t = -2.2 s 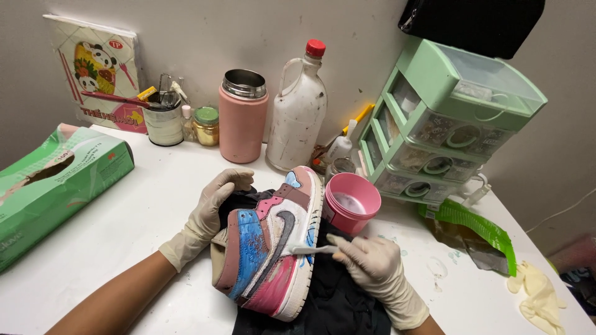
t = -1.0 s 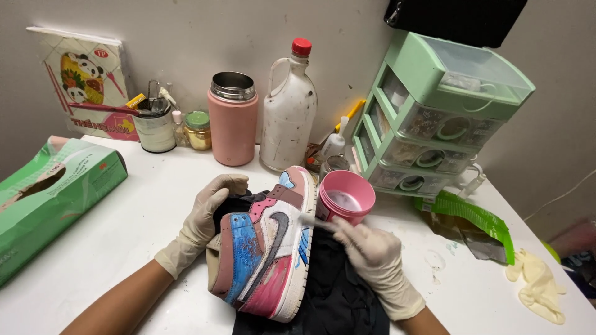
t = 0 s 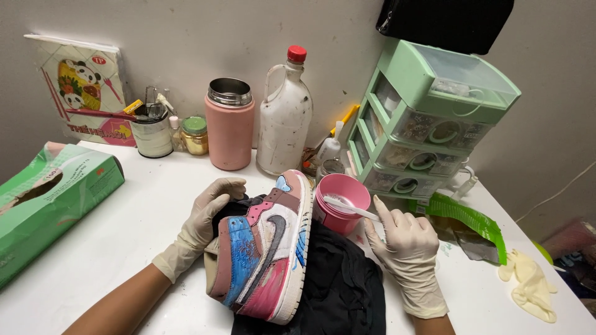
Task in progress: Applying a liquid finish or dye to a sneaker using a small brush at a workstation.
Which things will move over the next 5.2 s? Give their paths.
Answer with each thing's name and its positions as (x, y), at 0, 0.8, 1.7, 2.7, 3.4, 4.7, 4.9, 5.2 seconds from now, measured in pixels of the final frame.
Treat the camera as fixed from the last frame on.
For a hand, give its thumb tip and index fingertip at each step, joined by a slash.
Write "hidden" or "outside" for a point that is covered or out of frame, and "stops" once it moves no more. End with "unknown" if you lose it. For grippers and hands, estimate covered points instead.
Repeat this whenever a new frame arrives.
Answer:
green foil pouch: (466, 227) (466, 227) (466, 227) (463, 225) (469, 225) (473, 231) (476, 233) (468, 234)
right hand: (368, 216)/(377, 196) (383, 218)/(379, 200) (387, 207)/(374, 200) (466, 231)/(472, 226) (442, 231)/(449, 210) (424, 214)/(431, 223) (430, 220)/(429, 229) (402, 209)/(409, 223)

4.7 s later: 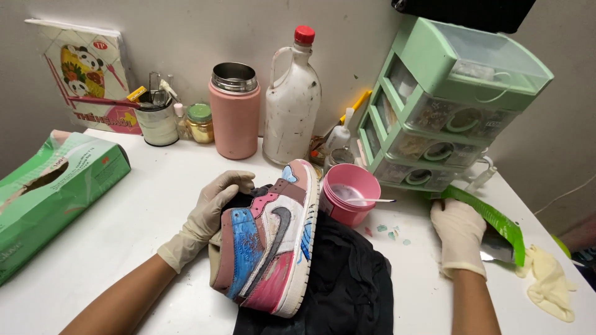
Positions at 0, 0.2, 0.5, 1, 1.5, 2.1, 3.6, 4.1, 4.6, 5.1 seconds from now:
white toothbrush: (370, 200) (370, 200) (370, 200) (370, 199) (370, 202) (367, 199) (369, 199) (370, 188) (386, 195) (377, 192)
left hand: (237, 183)/(249, 175) (236, 187)/(251, 177) (238, 182)/(250, 174) (239, 184)/(251, 175) (238, 187)/(251, 176) (238, 187)/(251, 176) (242, 188)/(256, 181) (242, 188)/(255, 181) (242, 188)/(255, 179) (245, 197)/(262, 184)
right hand: (437, 205)/(444, 213) (444, 211)/(443, 220) (415, 200)/(421, 213) (387, 196)/(387, 196) (378, 205)/(375, 185) (386, 197)/(377, 191) (386, 193)/(374, 192) (395, 191)/(386, 182) (407, 190)/(406, 186) (395, 205)/(389, 204)

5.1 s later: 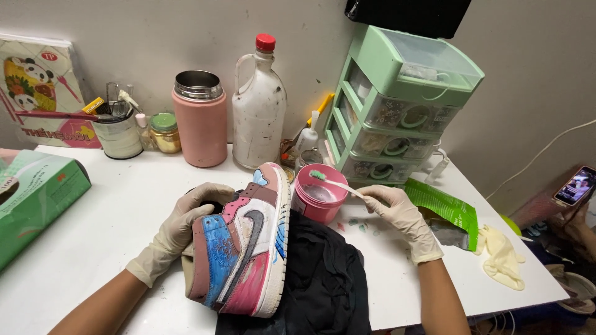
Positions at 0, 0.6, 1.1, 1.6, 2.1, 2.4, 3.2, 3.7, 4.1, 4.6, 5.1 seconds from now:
white toothbrush: (345, 187) (346, 193) (349, 191) (336, 207) (309, 230) (312, 214) (317, 209) (312, 220) (307, 249) (304, 242) (310, 212)
right hand: (362, 198)/(356, 197) (371, 199)/(356, 192) (362, 195)/(364, 208) (341, 212)/(350, 226) (316, 224)/(338, 241) (318, 223)/(318, 224) (324, 218)/(322, 225) (320, 224)/(327, 236) (314, 236)/(335, 247) (309, 234)/(323, 249) (319, 216)/(313, 228)

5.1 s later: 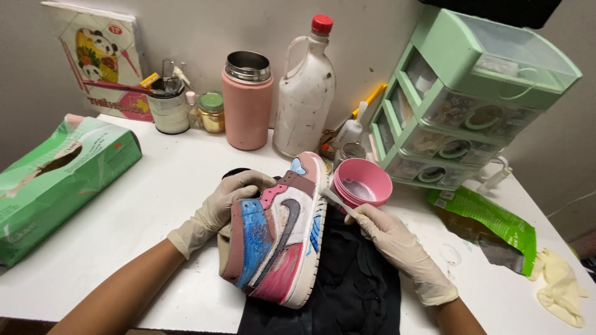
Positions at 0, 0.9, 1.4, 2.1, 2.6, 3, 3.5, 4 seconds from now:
white toothbrush: (346, 207) (330, 241) (338, 218) (336, 225) (331, 230) (327, 234) (343, 213) (330, 235)
right hand: (355, 213)/(346, 224) (335, 236)/(358, 243) (343, 226)/(359, 237) (338, 226)/(361, 243) (333, 229)/(354, 239) (331, 231)/(356, 242) (343, 221)/(361, 236) (335, 234)/(357, 245)

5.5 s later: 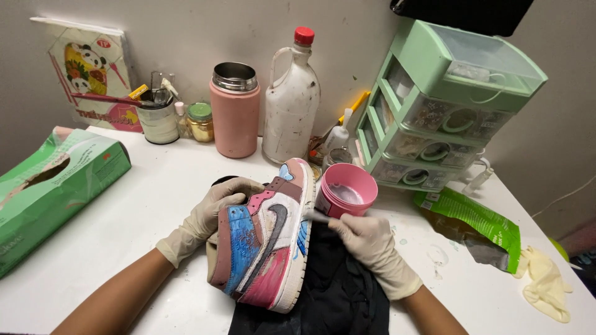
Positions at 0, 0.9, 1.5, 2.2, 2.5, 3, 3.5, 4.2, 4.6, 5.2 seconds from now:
white toothbrush: (330, 221) (331, 226) (331, 221) (323, 237) (329, 229) (330, 223) (329, 226) (336, 215) (318, 244) (326, 233)
right hand: (330, 225)/(351, 239) (332, 228)/(356, 241) (335, 227)/(358, 238) (324, 232)/(352, 246) (331, 232)/(352, 240) (332, 229)/(354, 238) (330, 230)/(351, 241) (339, 221)/(361, 234) (326, 244)/(349, 247) (330, 238)/(350, 242)

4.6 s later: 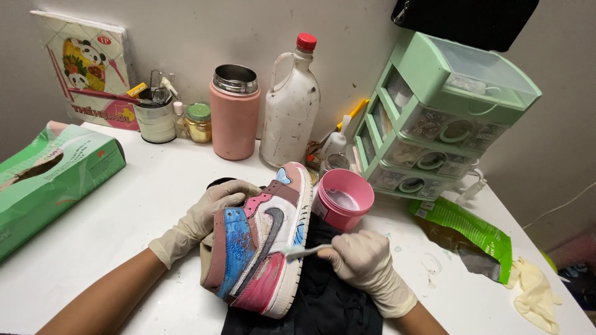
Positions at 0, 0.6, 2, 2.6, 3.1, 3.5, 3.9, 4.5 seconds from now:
white toothbrush: (314, 250) (322, 240) (328, 229) (323, 245) (330, 226) (324, 232) (326, 240) (329, 237)
right hand: (322, 251)/(344, 253) (326, 244)/(346, 249) (330, 232)/(352, 246) (325, 243)/(348, 252) (332, 229)/(355, 244) (322, 237)/(347, 247) (328, 242)/(351, 250) (332, 239)/(355, 249)

